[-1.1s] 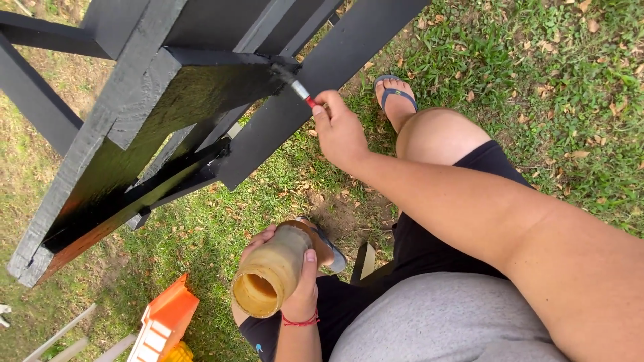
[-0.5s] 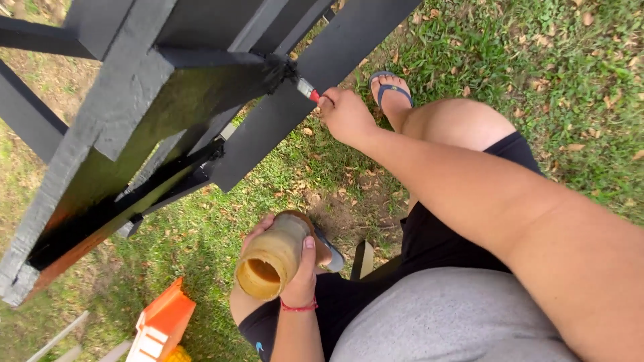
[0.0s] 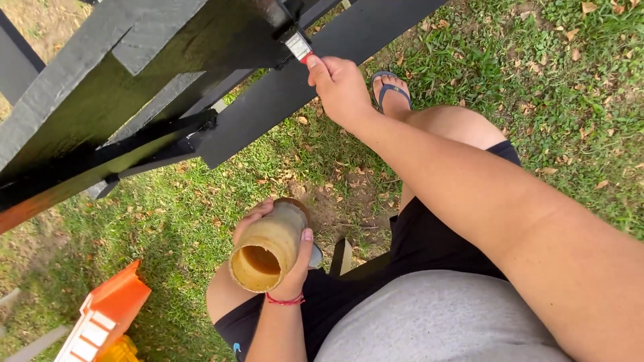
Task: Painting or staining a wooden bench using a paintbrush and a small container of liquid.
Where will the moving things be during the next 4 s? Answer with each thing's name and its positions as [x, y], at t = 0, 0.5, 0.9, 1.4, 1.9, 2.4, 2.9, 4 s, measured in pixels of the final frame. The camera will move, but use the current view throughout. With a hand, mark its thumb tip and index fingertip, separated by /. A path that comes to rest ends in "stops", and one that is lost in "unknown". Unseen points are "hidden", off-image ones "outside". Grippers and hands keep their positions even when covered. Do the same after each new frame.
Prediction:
red-handled paintbrush: [303, 53] [331, 89] [328, 74] [314, 55] [314, 52] [337, 70] [332, 67] [306, 61]
yellow-stained varnish jar: [270, 245] [260, 256] [256, 262] [251, 263] [242, 264] [246, 267] [249, 259] [241, 265]
left hand: [307, 231]/[258, 216] [296, 240]/[247, 225] [296, 249]/[246, 232] [290, 248]/[243, 230] [283, 247]/[231, 233] [284, 251]/[237, 235] [290, 245]/[241, 230] [282, 251]/[232, 235]
right hand: [312, 59]/[315, 89] [341, 113]/[342, 118] [337, 77]/[330, 97] [322, 59]/[307, 75] [311, 62]/[302, 76] [333, 86]/[329, 82] [339, 82]/[333, 75] [314, 70]/[306, 76]

